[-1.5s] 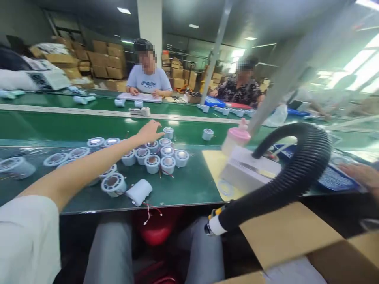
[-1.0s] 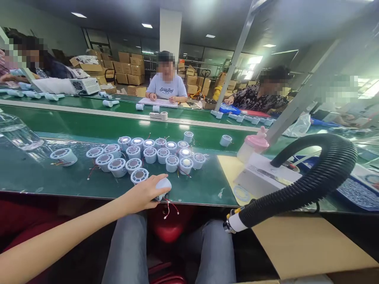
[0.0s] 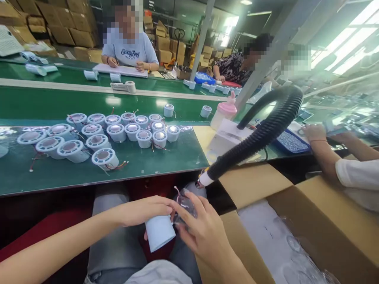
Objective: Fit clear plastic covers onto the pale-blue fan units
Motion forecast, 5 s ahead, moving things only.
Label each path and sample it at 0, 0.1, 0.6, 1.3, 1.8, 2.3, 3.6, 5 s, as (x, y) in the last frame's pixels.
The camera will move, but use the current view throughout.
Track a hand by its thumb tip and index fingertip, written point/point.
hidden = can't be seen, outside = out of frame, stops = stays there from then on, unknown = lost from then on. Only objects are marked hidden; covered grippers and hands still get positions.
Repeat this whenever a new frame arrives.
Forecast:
pale-blue fan unit: (160, 232) (161, 236) (170, 220) (171, 223) (172, 230) (172, 231) (170, 227) hidden
clear plastic cover: (185, 210) (186, 206) (179, 224) (178, 225) (178, 232) (178, 233) (176, 228) hidden
left hand: (175, 207)/(172, 221) (175, 217)/(172, 228) (173, 241)/(178, 206) (172, 240)/(175, 205) (167, 257)/(178, 210) (166, 259)/(178, 211) (166, 244)/(174, 210) unknown
right hand: (186, 222)/(173, 201) (187, 219)/(175, 208) (185, 213)/(188, 229) (179, 244)/(179, 219) (181, 249)/(181, 219) (185, 236)/(183, 217) (187, 220)/(182, 215) unknown

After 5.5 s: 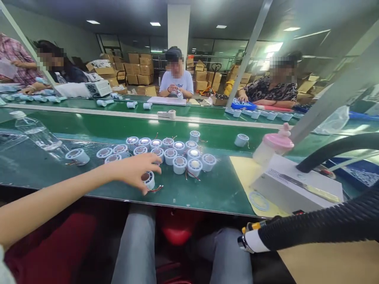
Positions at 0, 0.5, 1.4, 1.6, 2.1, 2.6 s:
pale-blue fan unit: (148, 181) (175, 259) (199, 282) outside outside outside
clear plastic cover: hidden (213, 274) outside outside outside outside
left hand: (149, 183)/(158, 173) (184, 236)/(186, 244) outside/(213, 268) outside/(217, 264) outside/(222, 270) outside/(219, 270)

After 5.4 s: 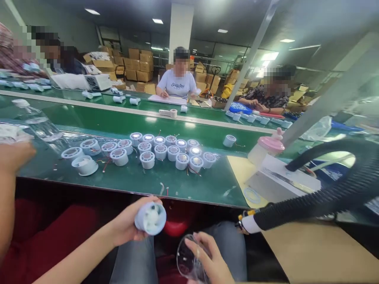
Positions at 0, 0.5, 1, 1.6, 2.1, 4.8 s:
pale-blue fan unit: (150, 218) (199, 256) (215, 252) (214, 261) (214, 266) hidden
clear plastic cover: (192, 259) (214, 267) (220, 258) (219, 267) (220, 272) hidden
left hand: (156, 196)/(161, 210) (206, 259)/(208, 245) (213, 276)/(217, 237) outside/(221, 241) outside/(219, 243) unknown
right hand: (192, 274)/(186, 244) (208, 276)/(212, 280) (229, 254)/(227, 262) outside/(224, 256) (232, 271)/(225, 255) unknown

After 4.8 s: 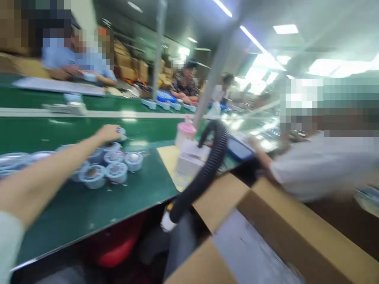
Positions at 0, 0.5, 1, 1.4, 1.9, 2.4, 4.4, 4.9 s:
pale-blue fan unit: (94, 175) (18, 194) outside outside (137, 283) (138, 283) outside outside
clear plastic cover: hidden hidden outside (144, 269) outside outside outside outside

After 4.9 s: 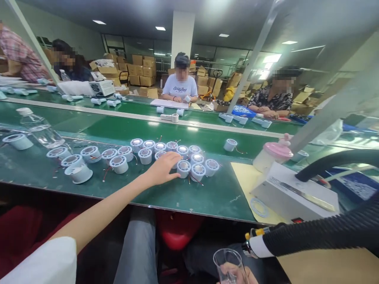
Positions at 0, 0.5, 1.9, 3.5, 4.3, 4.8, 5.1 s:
pale-blue fan unit: (184, 168) (181, 215) (209, 273) (112, 179) (112, 172) stops
pale-blue fan unit: (198, 172) (198, 172) (198, 172) (198, 172) (200, 169) (189, 276) (202, 268)
clear plastic cover: hidden (226, 282) (218, 281) (111, 181) (113, 173) stops
clear plastic cover: hidden hidden hidden hidden hidden (218, 268) (221, 275)
left hand: (177, 175)/(180, 163) (187, 201)/(183, 208) outside/(216, 251) (117, 182)/(109, 176) (211, 177)/(202, 167) (205, 259)/(207, 275) (211, 271)/(215, 268)

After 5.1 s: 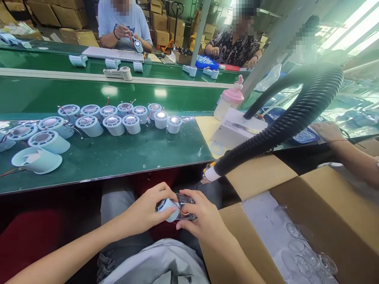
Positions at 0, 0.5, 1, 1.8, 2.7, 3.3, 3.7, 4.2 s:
pale-blue fan unit: (169, 210) (174, 212) (173, 215) (191, 192) (186, 215) (185, 218) (183, 213) (185, 223)
clear plastic cover: (185, 207) (182, 214) (181, 217) (198, 197) (195, 218) (203, 222) (202, 219) (193, 225)
left hand: (174, 209)/(179, 206) (176, 233)/(182, 198) (172, 238)/(179, 196) (190, 199)/(192, 173) (184, 238)/(193, 198) (180, 232)/(195, 213) (179, 225)/(186, 231) (179, 245)/(188, 201)
right hand: (178, 222)/(180, 221) (188, 203)/(195, 216) (180, 238)/(182, 210) (200, 204)/(208, 186) (194, 240)/(198, 212) (210, 227)/(207, 208) (210, 223)/(206, 207) (195, 245)/(197, 214)

